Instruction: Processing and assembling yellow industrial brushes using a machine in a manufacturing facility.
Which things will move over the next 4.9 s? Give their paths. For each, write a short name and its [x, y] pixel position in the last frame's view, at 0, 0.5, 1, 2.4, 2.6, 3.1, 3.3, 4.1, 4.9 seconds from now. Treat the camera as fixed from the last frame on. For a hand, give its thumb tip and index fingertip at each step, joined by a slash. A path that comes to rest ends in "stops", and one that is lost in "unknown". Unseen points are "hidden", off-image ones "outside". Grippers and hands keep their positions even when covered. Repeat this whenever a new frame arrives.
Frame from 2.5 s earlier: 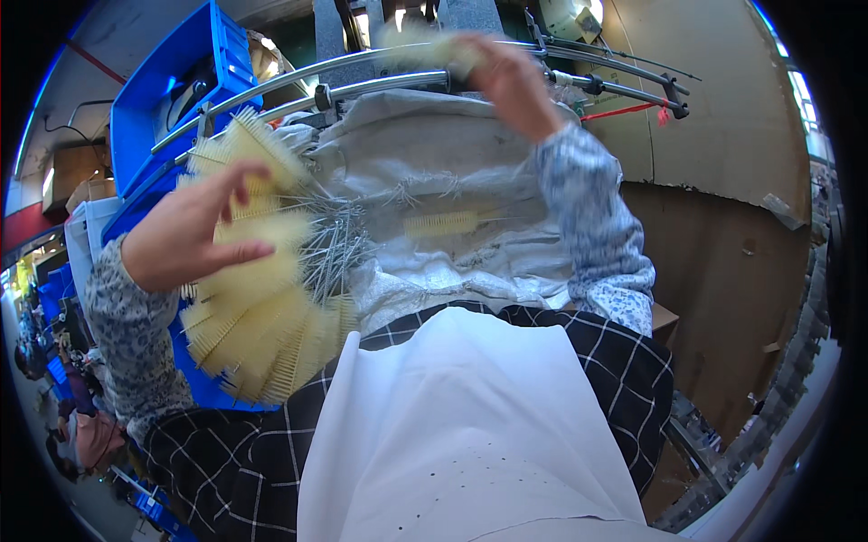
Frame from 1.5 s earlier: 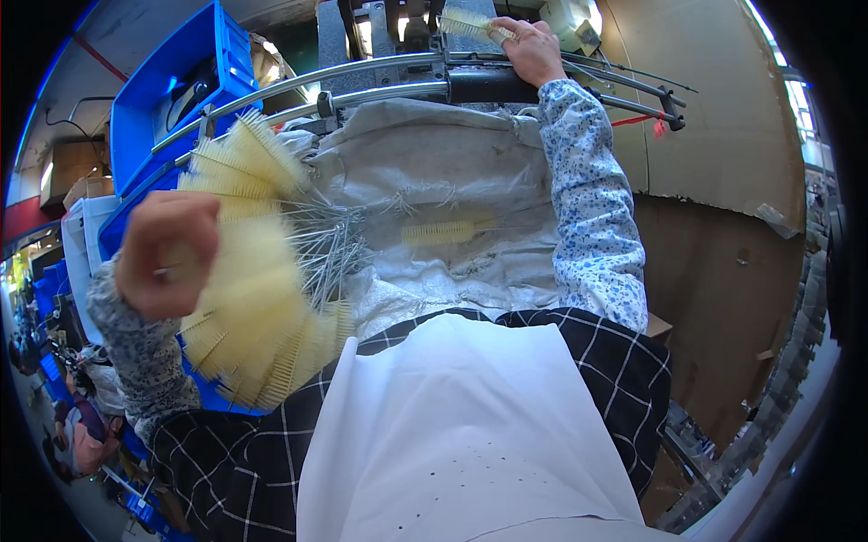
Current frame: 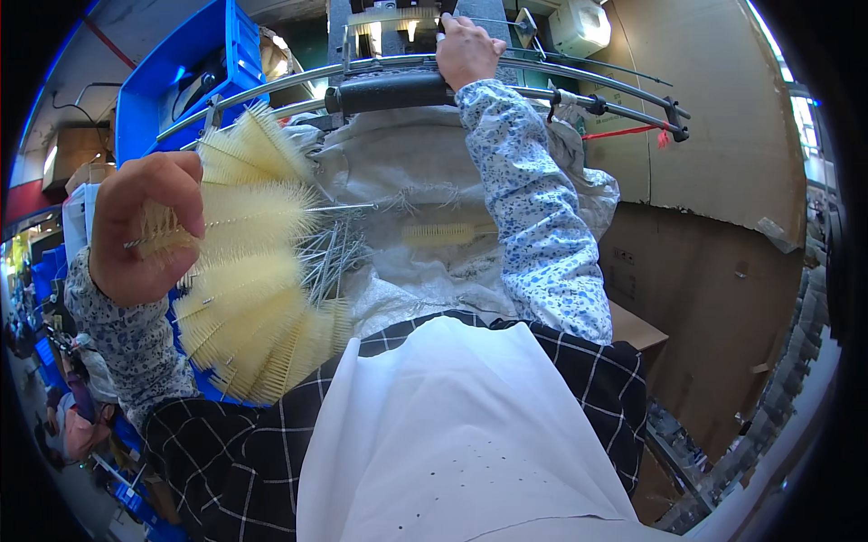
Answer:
sliding machine carriage with black grip: [393, 92] [501, 87] [497, 92] [497, 92] [497, 92] [494, 92] [473, 90] [475, 91] [496, 91]
yellow bottle brush: [396, 19] [495, 25] [460, 222] [442, 243] [442, 243] [442, 243] [442, 243] [442, 243] hidden
yellow bottle brush: [237, 221] [243, 201] [356, 175] [477, 27] [475, 21] [480, 22] [464, 22] [465, 20] [447, 241]
yellow bottle brush: hidden hidden hidden [208, 273] [216, 266] [202, 261] [196, 260] [212, 245] [356, 172]
left hand: [183, 260]/[186, 226] [170, 232]/[177, 187] [291, 190]/[309, 162] [141, 309]/[133, 265] [159, 303]/[158, 254] [143, 297]/[139, 248] [138, 301]/[134, 247] [156, 280]/[151, 240] [308, 191]/[317, 153]
right hand: [446, 35]/[448, 19] [546, 21]/[545, 18] [554, 158]/[531, 134] [503, 39]/[496, 24] [494, 32]/[489, 15] [530, 44]/[533, 26] [512, 42]/[517, 24] [511, 41]/[516, 27] [458, 189]/[429, 157]

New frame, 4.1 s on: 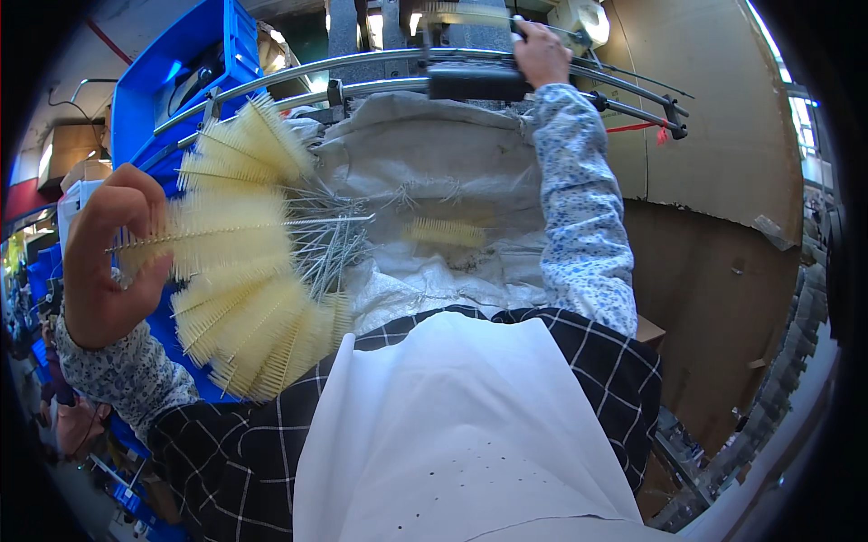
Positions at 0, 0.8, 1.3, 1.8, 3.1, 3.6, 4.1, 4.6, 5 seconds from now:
sliding machine carriage with black grip: [477, 84] [500, 83] [500, 83] [500, 83] [392, 83] [502, 80] [496, 83] stops
yellow bottle brush: [468, 14] [451, 233] [451, 233] [451, 233] [451, 233] [451, 233] [451, 233] hidden hidden
yellow bottle brush: [210, 234] [361, 160] [484, 26] [481, 21] [393, 9] [496, 16] [481, 148] [451, 229] [451, 229]
yellow bottle brush: hidden hidden [245, 241] [241, 237] [201, 199] [232, 173] [358, 139] [481, 28] [473, 21]
left hand: [151, 272]/[147, 227] [313, 176]/[325, 137] [227, 270]/[232, 223] [200, 255]/[216, 223] [134, 243]/[125, 187] [143, 224]/[141, 159] [267, 163]/[293, 93] [219, 229]/[221, 187] [202, 218]/[208, 191]
right hand: [514, 35]/[519, 21] [465, 178]/[435, 147] [512, 38]/[508, 28] [505, 32]/[502, 19] [449, 24]/[448, 9] [543, 25]/[544, 17] [568, 120]/[549, 90] [508, 42]/[499, 27] [505, 34]/[494, 17]

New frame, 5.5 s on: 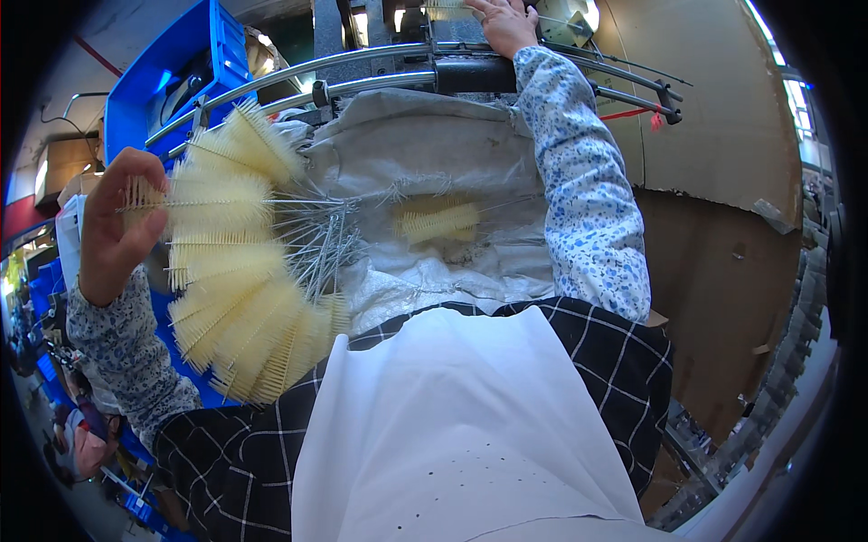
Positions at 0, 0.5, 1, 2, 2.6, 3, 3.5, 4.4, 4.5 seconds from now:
sliding machine carriage with black grip: [480, 75] [476, 76] [383, 82] [488, 79] [488, 79] [488, 79] [488, 79] [379, 83] [382, 84]
yellow bottle brush: [454, 8] [464, 9] [383, 7] [511, 52] [439, 225] stops
yellow bottle brush: [203, 203] [197, 194] [207, 189] [279, 183] [457, 24] [464, 17] [465, 9] [379, 7] [380, 7]
yellow bottle brush: hidden hidden hidden hidden [241, 279] [241, 265] [189, 245] [160, 244] [164, 240]
left hand: [155, 218]/[156, 174] [144, 218]/[145, 168] [150, 214]/[155, 156] [207, 210]/[223, 149] [220, 306]/[229, 238] [213, 286]/[216, 260] [81, 267]/[67, 232] [84, 288]/[76, 222] [93, 277]/[85, 213]
right hand: [481, 18]/[474, 7] [511, 27]/[517, 11] [434, 21]/[438, 6] [584, 79]/[573, 57] [486, 37]/[477, 22] [481, 20]/[475, 16] [482, 17]/outside [434, 21]/[433, 9] [442, 20]/[439, 9]

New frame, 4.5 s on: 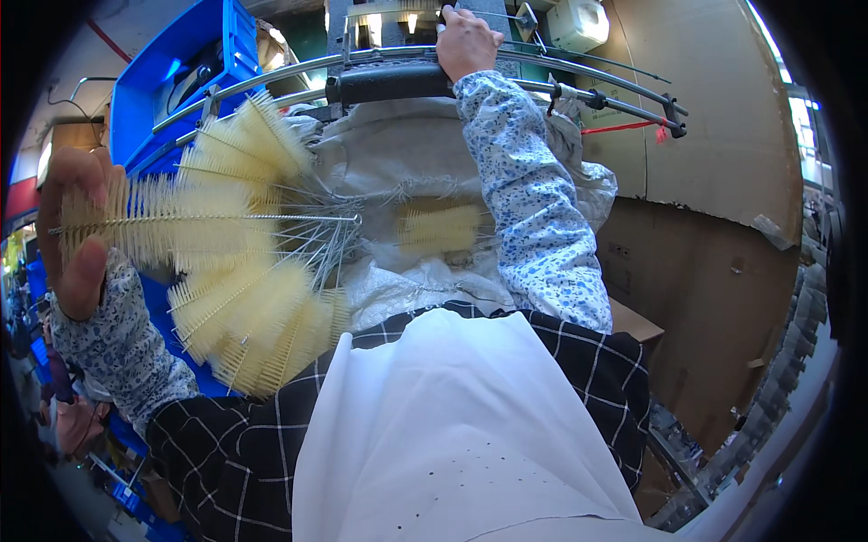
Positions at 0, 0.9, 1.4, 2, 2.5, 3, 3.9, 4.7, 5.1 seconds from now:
sliding machine carriage with black grip: [392, 84] [494, 82] [494, 82] [494, 82] [494, 82] [494, 82] [494, 82] [397, 84] [459, 81]
yellow bottle brush: [393, 9] [511, 80] [436, 215] stops
yellow bottle brush: [174, 220] [291, 191] [458, 31] [465, 18] [477, 21] [478, 16] [485, 15] [396, 8] [452, 10]
yellow bottle brush: hidden hidden hidden [230, 311] [214, 295] [222, 294] [228, 280] [225, 271] [216, 231]
left hand: [100, 250]/[96, 189] [213, 208]/[221, 160] [271, 349]/[294, 276] [200, 336]/[209, 324] [153, 319]/[144, 307] [168, 324]/[161, 303] [175, 315]/[175, 292] [166, 307]/[160, 280] [149, 265]/[153, 246]
right hand: [453, 25]/[450, 14] [585, 90]/[573, 69] [491, 60]/[485, 41] [496, 32]/[490, 15] [501, 30]/[494, 15] [503, 30]/[498, 15] [528, 26]/[533, 8] [448, 27]/[452, 12] [500, 31]/[504, 17]

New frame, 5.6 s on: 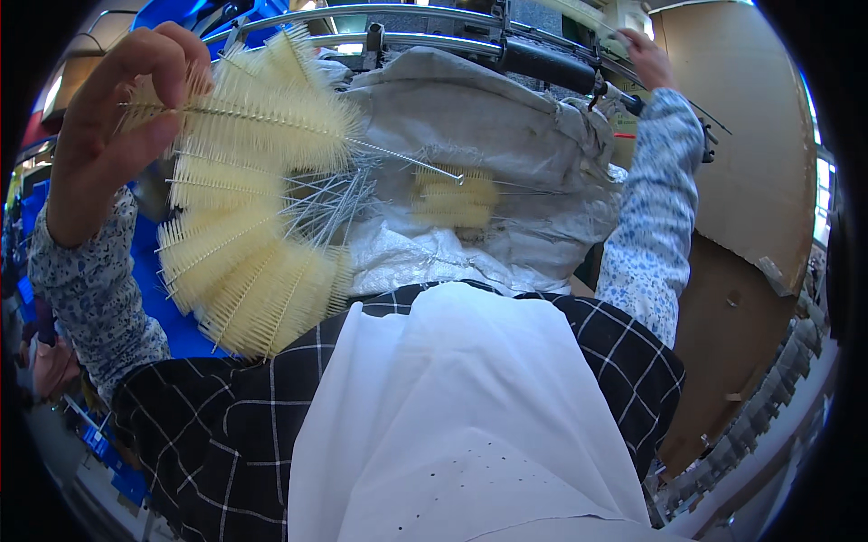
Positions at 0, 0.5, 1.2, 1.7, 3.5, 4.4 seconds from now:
yellow bottle brush: [572, 12] [467, 179] stops
yellow bottle brush: [251, 119] [328, 151] [526, 3] outside [572, 26] [463, 155]
yellow bottle brush: hidden hidden [209, 238] [187, 211] [253, 125] [532, 1]
left hand: [161, 140]/[169, 96] [324, 155]/[355, 109] [161, 260]/[168, 222] [112, 249]/[108, 181] [178, 125]/[204, 56] [215, 180]/[224, 146]
right hand: [623, 41]/[615, 29] [406, 163]/[375, 134] [559, 21]/[552, 3] [572, 12]/outside [636, 65]/[629, 53] [561, 21]/[554, 5]

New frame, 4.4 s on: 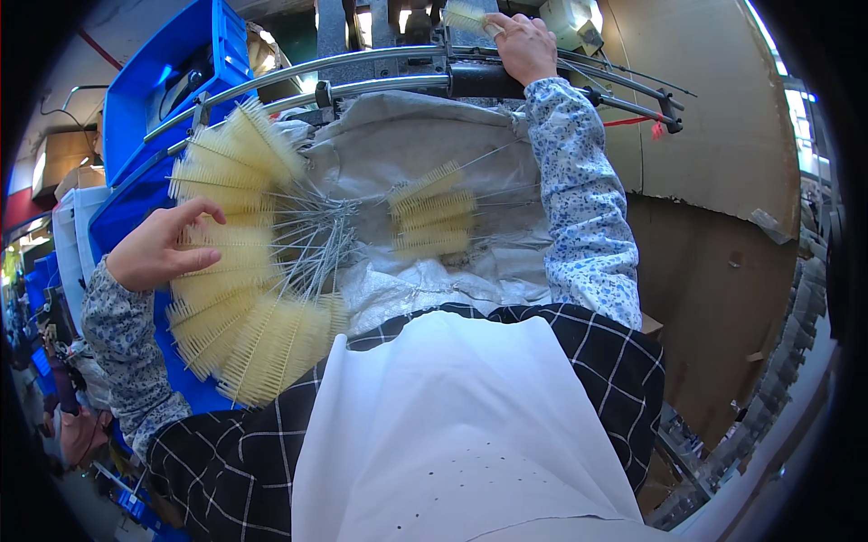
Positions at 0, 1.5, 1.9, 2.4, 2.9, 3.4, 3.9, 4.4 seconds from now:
sliding machine carriage with black grip: [491, 81] [451, 79] [392, 83] [508, 81] [495, 79] stops
yellow bottle brush: [469, 18] [443, 10] [392, 7] [496, 15] [435, 224] stops
yellow bottle brush: [228, 248] [160, 225] [176, 215] [210, 201] [341, 143] [483, 20] [473, 17] [482, 13]
left hand: [209, 252]/[212, 220] [89, 237]/[95, 171] [97, 227]/[106, 159] [129, 217]/[137, 163] [287, 158]/[288, 116] [195, 228]/[201, 182] [190, 234]/[197, 197] [191, 228]/[194, 199]
right hand: [502, 30]/[492, 16] [491, 27]/[496, 11] [452, 23]/[451, 9] [552, 23]/[550, 14] [512, 133]/[488, 104] [513, 38]/[504, 21] [504, 32]/[498, 21] [524, 33]/[536, 10]

